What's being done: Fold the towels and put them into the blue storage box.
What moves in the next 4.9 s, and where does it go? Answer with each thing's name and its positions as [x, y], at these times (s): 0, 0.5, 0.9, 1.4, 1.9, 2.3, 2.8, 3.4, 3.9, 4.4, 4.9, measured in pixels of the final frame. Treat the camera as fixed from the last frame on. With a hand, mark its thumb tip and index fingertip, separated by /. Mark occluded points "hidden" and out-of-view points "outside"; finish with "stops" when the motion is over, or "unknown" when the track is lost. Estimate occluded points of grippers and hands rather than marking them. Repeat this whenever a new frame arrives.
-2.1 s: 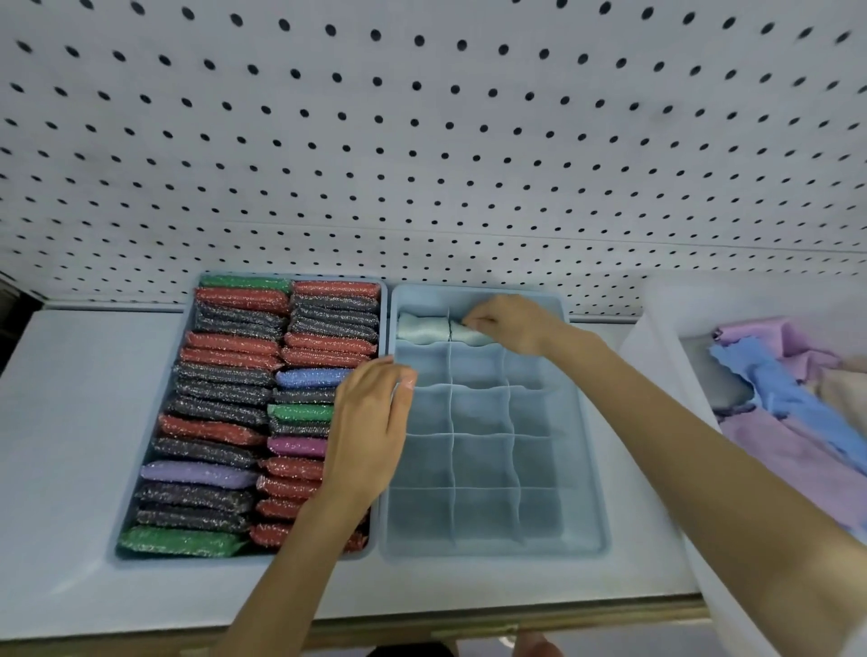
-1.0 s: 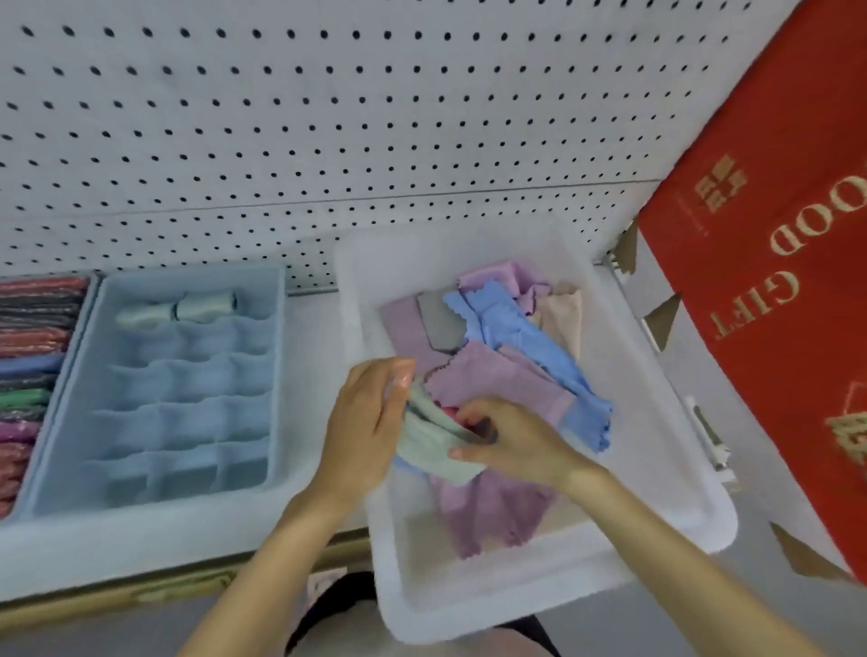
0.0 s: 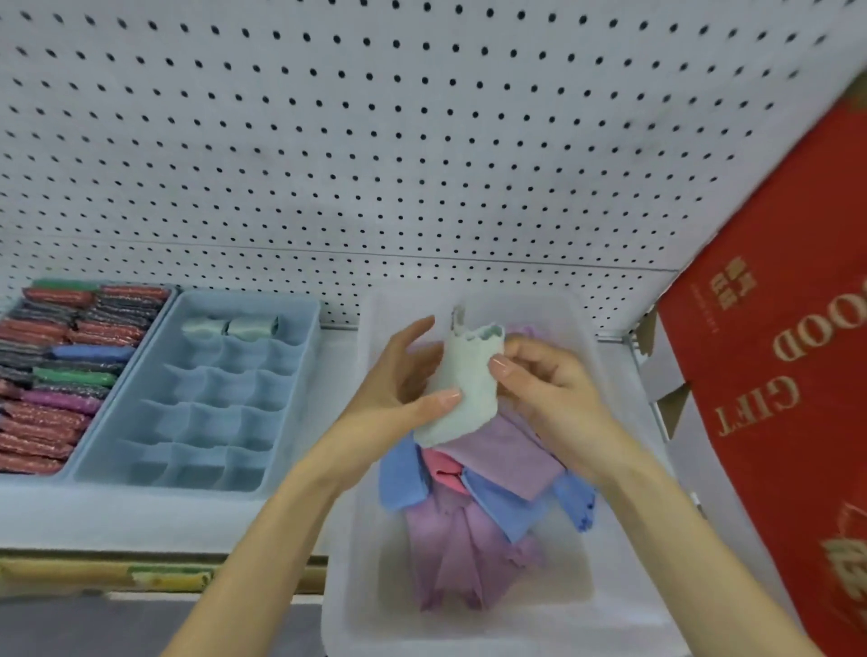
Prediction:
pale green towel: [463, 386] [545, 346] [533, 336] [530, 334] [536, 352] [549, 368] [539, 371] [571, 371] [579, 325] [578, 325] [595, 322]
left hand: [463, 400]/[441, 323] [542, 326]/[549, 272] [539, 310]/[534, 284] [508, 307]/[494, 302] [492, 307]/[499, 295] [486, 310]/[490, 324] [487, 285]/[474, 319] [567, 192]/[575, 203] [604, 217]/[590, 223] [621, 256]/[599, 233] [604, 342]/[631, 304]
right hand: [475, 365]/[474, 371] [607, 290]/[578, 291] [574, 297]/[568, 265] [590, 288]/[597, 287] [589, 291]/[614, 293] [576, 308]/[624, 313] [622, 309]/[616, 325] [587, 240]/[586, 225] [569, 203]/[554, 178] [601, 174]/[591, 165] [591, 133]/[574, 132]

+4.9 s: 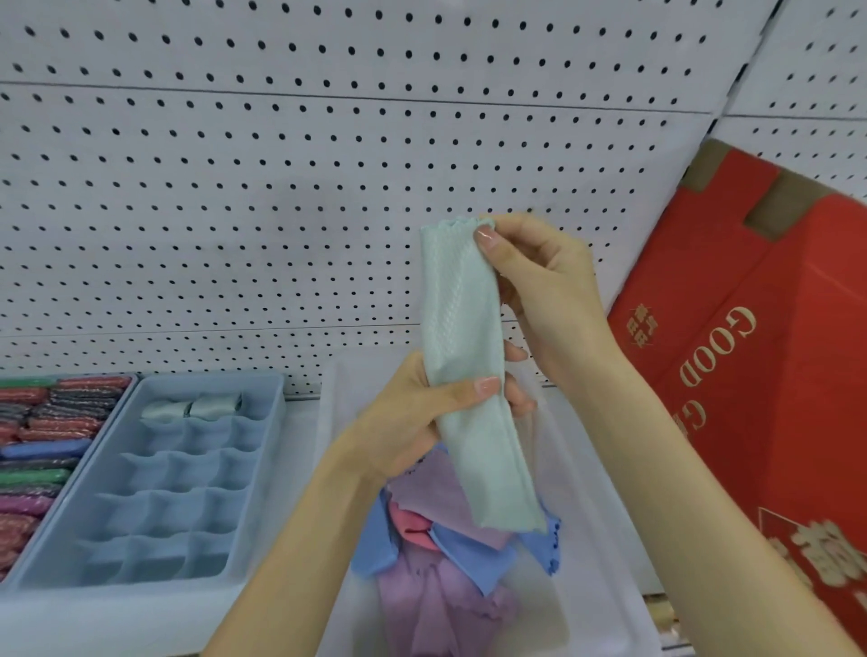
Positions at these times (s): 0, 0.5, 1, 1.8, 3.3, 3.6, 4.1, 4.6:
pale green towel: [471, 373] [434, 417] [440, 432] [466, 429] [472, 470] [408, 457] [182, 485] [104, 479]
left hand: [511, 387]/[525, 355] [444, 364]/[470, 361] [443, 367]/[469, 361] [439, 383]/[488, 389] [468, 487]/[468, 448] [382, 488]/[393, 452] [172, 477]/[164, 461] [77, 505]/[115, 446]
right hand: [478, 233]/[464, 233] [457, 393]/[442, 402] [440, 391]/[428, 406] [499, 370]/[489, 390] [474, 474]/[460, 456] [424, 488]/[398, 460] [191, 501]/[189, 459] [150, 497]/[130, 462]

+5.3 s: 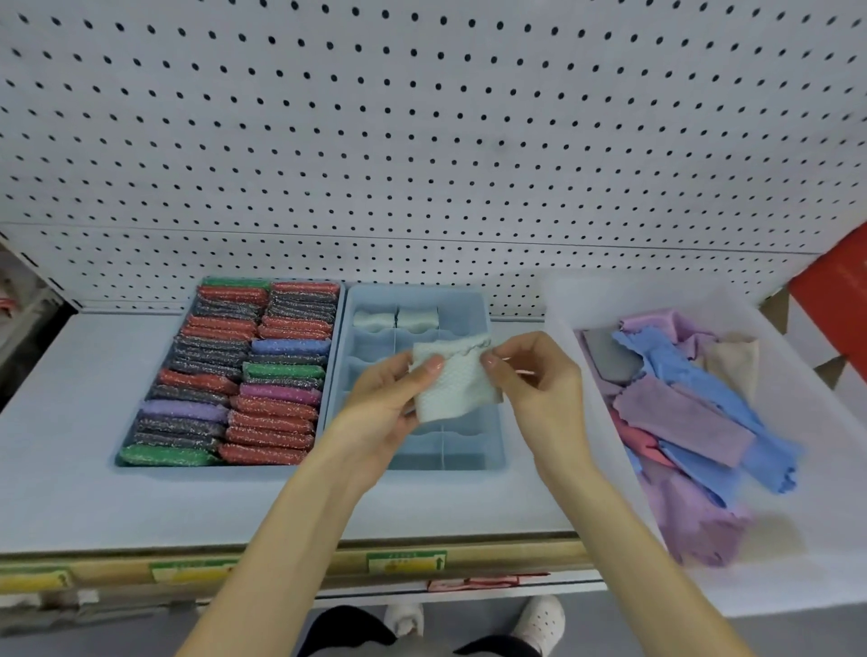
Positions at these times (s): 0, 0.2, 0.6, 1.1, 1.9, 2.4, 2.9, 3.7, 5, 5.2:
pale green towel: [454, 379] [445, 367] [442, 353] [452, 339] [471, 349] [507, 352] [459, 350] [518, 428] [480, 357] [455, 359]
left hand: [442, 362]/[452, 353] [445, 360]/[445, 341] [435, 337]/[441, 320] [445, 323]/[441, 308] [457, 349]/[462, 330] [490, 283]/[513, 292] [434, 325]/[469, 331] [504, 382]/[502, 346] [467, 282]/[455, 281] [471, 275]/[458, 268]
right hand: [489, 358]/[497, 356] [467, 355]/[461, 341] [445, 352]/[439, 332] [453, 335]/[448, 328] [490, 326]/[480, 314] [507, 279]/[517, 255] [440, 375]/[461, 340] [454, 363]/[447, 362] [541, 290]/[544, 281] [538, 321]/[553, 310]

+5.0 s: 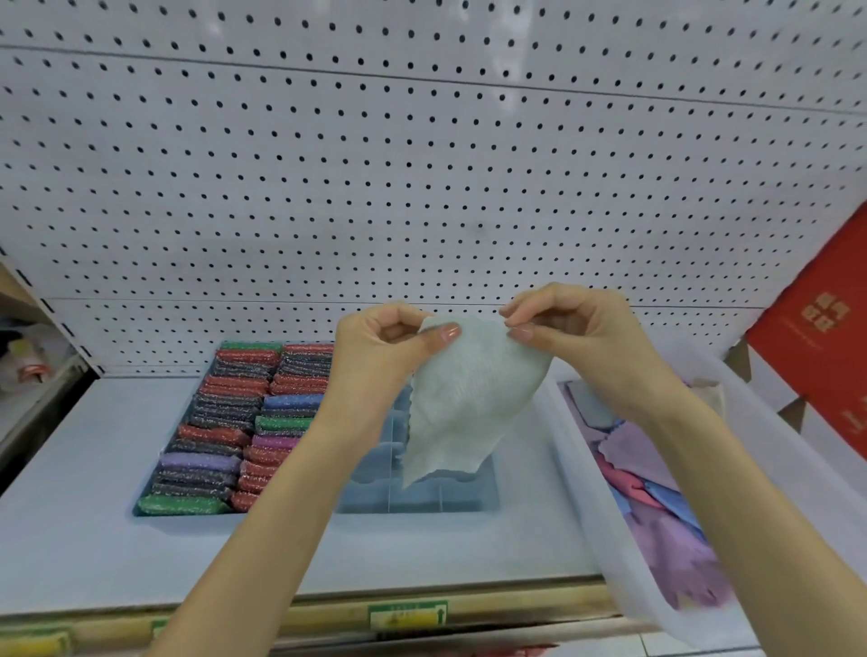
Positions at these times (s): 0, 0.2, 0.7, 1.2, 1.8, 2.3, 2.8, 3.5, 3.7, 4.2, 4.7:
pale green towel: [467, 390] [447, 393] [502, 411] [524, 422] [492, 396] [505, 398] [505, 399] [504, 389] [502, 381] [496, 409] [523, 372]
left hand: [455, 331]/[445, 330] [457, 325]/[447, 320] [450, 379]/[439, 378] [484, 388]/[480, 392] [465, 335]/[446, 340] [471, 314]/[446, 311] [472, 313]/[471, 313] [472, 312]/[469, 314] [465, 297]/[464, 303] [561, 258]/[555, 265] [543, 249]/[527, 256]
right hand: [512, 336]/[513, 328] [512, 361]/[523, 351] [522, 343]/[531, 336] [528, 334]/[536, 325] [548, 326]/[574, 325] [561, 310]/[605, 303] [580, 354]/[570, 353] [583, 308]/[566, 307] [579, 312]/[575, 310] [571, 275]/[550, 277] [520, 267]/[513, 200]

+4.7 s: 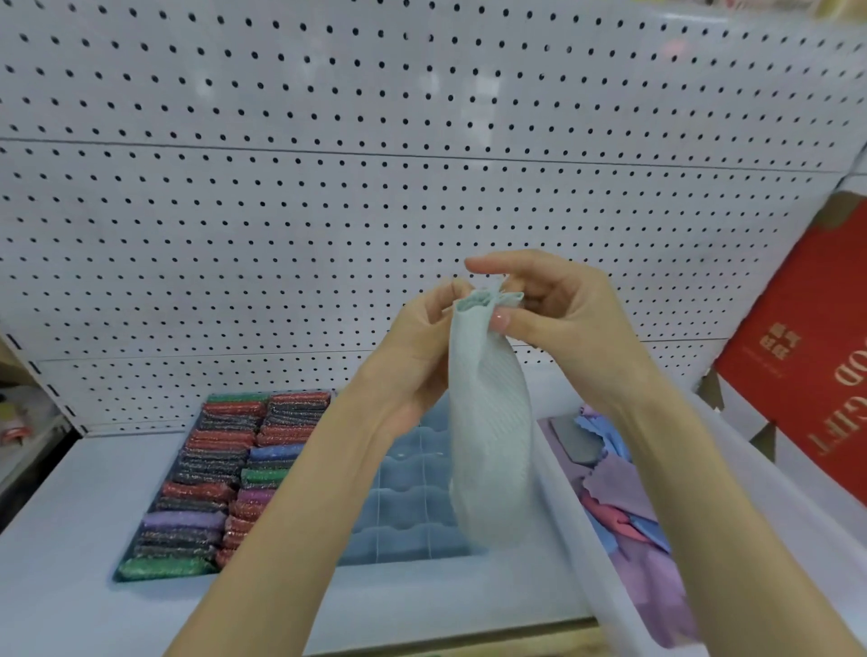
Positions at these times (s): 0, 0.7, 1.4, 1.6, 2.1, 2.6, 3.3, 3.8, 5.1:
pale green towel: [488, 417] [496, 405] [467, 465] [453, 464] [434, 467] [437, 467] [446, 445] [445, 449] [463, 509]
left hand: [500, 305]/[484, 314] [540, 431]/[546, 394] [481, 416]/[501, 399] [461, 407]/[484, 383] [446, 403]/[472, 381] [455, 411]/[476, 398] [442, 416]/[442, 383] [454, 422]/[458, 401] [452, 484]/[448, 477]
right hand: [478, 324]/[468, 268] [489, 277]/[507, 275] [503, 354]/[483, 380] [485, 425]/[438, 447] [445, 474]/[427, 473] [448, 419]/[443, 427] [457, 416]/[459, 394] [451, 383]/[446, 390] [461, 492]/[465, 481]

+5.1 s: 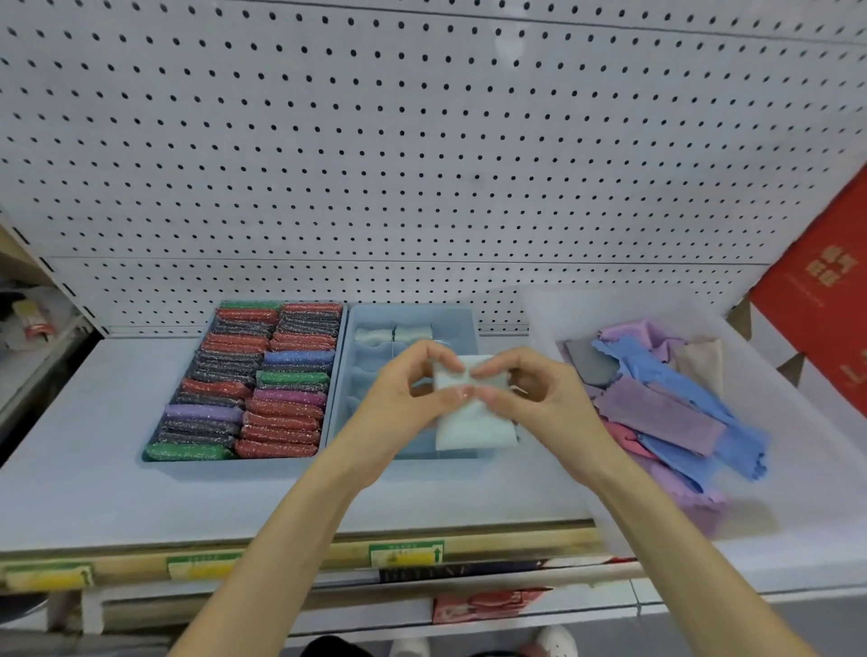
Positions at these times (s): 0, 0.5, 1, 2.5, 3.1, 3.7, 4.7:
pale green towel: [474, 406] [468, 389] [456, 386] [447, 338] stops
blue towel: [680, 392] [680, 392] [680, 392] [680, 392] [680, 392] [671, 392] [772, 321]
left hand: [464, 382]/[460, 375] [463, 404]/[462, 354] [443, 383]/[444, 373] [364, 358]/[367, 377] [605, 373]/[591, 354] [621, 372]/[592, 372] [778, 298]/[760, 232]
right hand: [473, 390]/[478, 380] [469, 404]/[472, 359] [463, 370]/[462, 388] [438, 325]/[455, 337] [660, 375]/[651, 368] [652, 369]/[678, 369] [797, 271]/[785, 271]

